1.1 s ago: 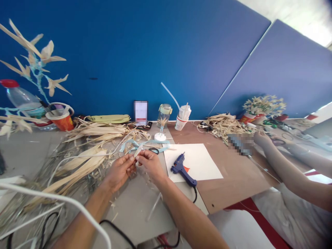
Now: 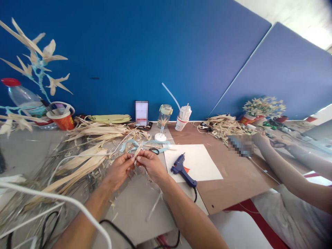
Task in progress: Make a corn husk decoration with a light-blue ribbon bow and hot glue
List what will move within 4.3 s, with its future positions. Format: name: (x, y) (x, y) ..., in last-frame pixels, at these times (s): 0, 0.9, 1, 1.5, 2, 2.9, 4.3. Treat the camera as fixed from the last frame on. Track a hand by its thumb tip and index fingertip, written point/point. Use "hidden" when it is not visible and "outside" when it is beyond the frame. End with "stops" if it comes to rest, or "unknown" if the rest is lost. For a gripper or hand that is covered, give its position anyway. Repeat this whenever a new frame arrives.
small corn husk piece: (137, 152) (141, 152) (141, 153) (141, 152) (139, 154) (128, 148) (108, 139)
left hand: (137, 157)/(136, 159) (141, 160)/(141, 159) (140, 160)/(141, 159) (142, 161)/(141, 157) (139, 158)/(138, 162) (131, 155)/(127, 155) (111, 148)/(110, 148)
right hand: (137, 158)/(137, 157) (139, 157)/(141, 158) (139, 157)/(141, 158) (139, 157)/(141, 158) (138, 159)/(139, 160) (148, 150)/(148, 146) (137, 165)/(136, 162)

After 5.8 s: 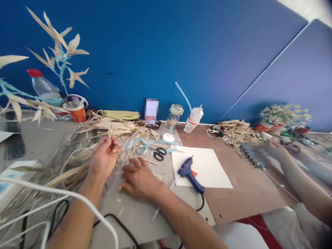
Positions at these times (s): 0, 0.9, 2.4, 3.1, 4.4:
small corn husk piece: (110, 131) (126, 138) (135, 142) (146, 157) (138, 142)
thin light-blue ribbon strand: hidden (151, 144) (147, 145) (147, 154) (147, 145)
left hand: (113, 140)/(110, 140) (128, 144)/(125, 144) (133, 148)/(132, 148) (145, 160)/(145, 160) (138, 151)/(135, 149)
right hand: (118, 189)/(121, 181) (164, 144)/(160, 143) (156, 146)/(152, 144) (146, 151)/(148, 157) (158, 144)/(153, 146)

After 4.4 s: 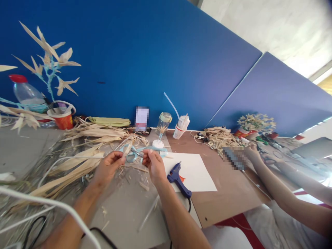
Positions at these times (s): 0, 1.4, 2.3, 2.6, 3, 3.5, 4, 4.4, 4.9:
small corn husk piece: (128, 149) (125, 148) (134, 158) (142, 166) (116, 147) (108, 142) (126, 151) (131, 154) (137, 155)
thin wooden stick: (168, 157) hidden hidden hidden (138, 156) (162, 138) (158, 138) (137, 158) (138, 170)
light-blue ribbon: (135, 151) (135, 151) (135, 151) (135, 151) (128, 153) (121, 153) (113, 149) stops
thin light-blue ribbon strand: (137, 152) (155, 151) hidden hidden (130, 155) (131, 145) (120, 158) (130, 161) hidden
left hand: (127, 158)/(124, 157) (124, 156)/(121, 154) (130, 164)/(128, 163) (135, 170)/(134, 170) (117, 155)/(114, 153) (106, 148)/(102, 147) (123, 156)/(121, 155) (129, 158)/(126, 157) (133, 161)/(131, 161)
right hand: (148, 151)/(143, 153) (155, 152)/(151, 149) (147, 157)/(144, 152) (146, 158)/(142, 151) (141, 161)/(138, 156) (159, 150)/(162, 137) (159, 149)/(157, 140) (138, 159)/(133, 156) (136, 159)/(136, 169)

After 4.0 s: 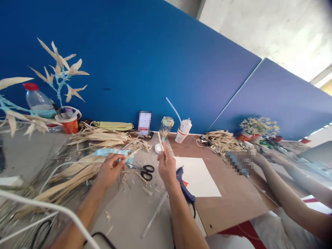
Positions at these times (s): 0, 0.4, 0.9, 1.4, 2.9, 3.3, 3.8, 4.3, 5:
small corn husk piece: (130, 156) (135, 158) (141, 160) (140, 161) (139, 167) (141, 164) (141, 165) (141, 165) (133, 155)
thin wooden stick: (161, 142) (141, 162) (141, 174) (152, 186) (153, 188) (155, 189) (151, 177) (153, 185) (149, 163)
thin light-blue ribbon strand: (124, 162) (134, 165) hidden hidden hidden hidden hidden hidden (127, 160)
left hand: (127, 160)/(125, 160) (133, 162)/(130, 161) (137, 165)/(134, 166) (138, 169)/(136, 170) (136, 173)/(136, 176) (137, 171)/(136, 171) (138, 171)/(136, 171) (137, 170)/(135, 171) (132, 163)/(130, 159)
right hand: (162, 153)/(160, 145) (142, 163)/(137, 161) (140, 163)/(140, 173) (139, 164)/(140, 173) (138, 165)/(139, 178) (138, 168)/(142, 173) (138, 169)/(141, 168) (139, 164)/(143, 175) (144, 162)/(147, 168)

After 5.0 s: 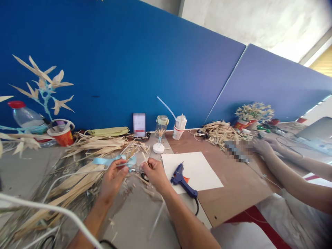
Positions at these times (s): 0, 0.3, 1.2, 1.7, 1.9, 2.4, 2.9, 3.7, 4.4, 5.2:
small corn husk piece: (130, 159) (138, 168) (140, 167) (141, 167) (140, 167) (141, 167) (141, 166) (139, 163) (138, 170) (140, 171)
thin wooden stick: (147, 164) (142, 169) (150, 183) (151, 184) (151, 184) (150, 187) (150, 187) (155, 193) (155, 189) (160, 182)
left hand: (129, 167)/(128, 163) (136, 170)/(134, 170) (133, 169)/(133, 171) (137, 172)/(134, 165) (140, 173)/(137, 165) (138, 172)/(135, 174) (140, 174)/(135, 168) (136, 171)/(135, 173) (138, 174)/(138, 179) (135, 176)/(133, 180)
right hand: (142, 164)/(146, 170) (138, 169)/(142, 175) (136, 166)/(142, 170) (138, 165)/(141, 169) (136, 165)/(142, 170) (136, 166)/(142, 171) (137, 165)/(142, 170) (139, 165)/(140, 173) (137, 168)/(142, 183) (149, 156)/(157, 173)

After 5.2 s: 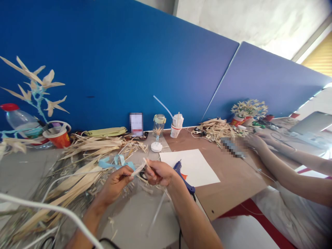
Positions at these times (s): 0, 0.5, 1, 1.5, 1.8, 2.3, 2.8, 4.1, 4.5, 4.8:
small corn husk piece: (138, 170) (137, 163) (134, 171) (132, 164) (122, 164) (119, 165) (118, 166) (109, 153) (111, 156) (106, 158)
thin wooden stick: (158, 180) (149, 185) (149, 183) (163, 176) (152, 171) (149, 182) (143, 182) stops
left hand: (133, 175)/(131, 179) (133, 171)/(131, 175) (134, 175)/(132, 180) (130, 172)/(128, 175) (123, 166)/(120, 167) (123, 166)/(123, 165) (124, 166)/(125, 166) (114, 161)/(112, 161) stops
right hand: (147, 155)/(155, 172) (136, 161)/(135, 180) (135, 167)/(141, 183) (154, 148)/(158, 164) (159, 144)/(150, 153) (148, 157)/(146, 150) (145, 160)/(140, 157) (153, 154)/(152, 150) (150, 156)/(149, 150) (144, 155)/(140, 152)

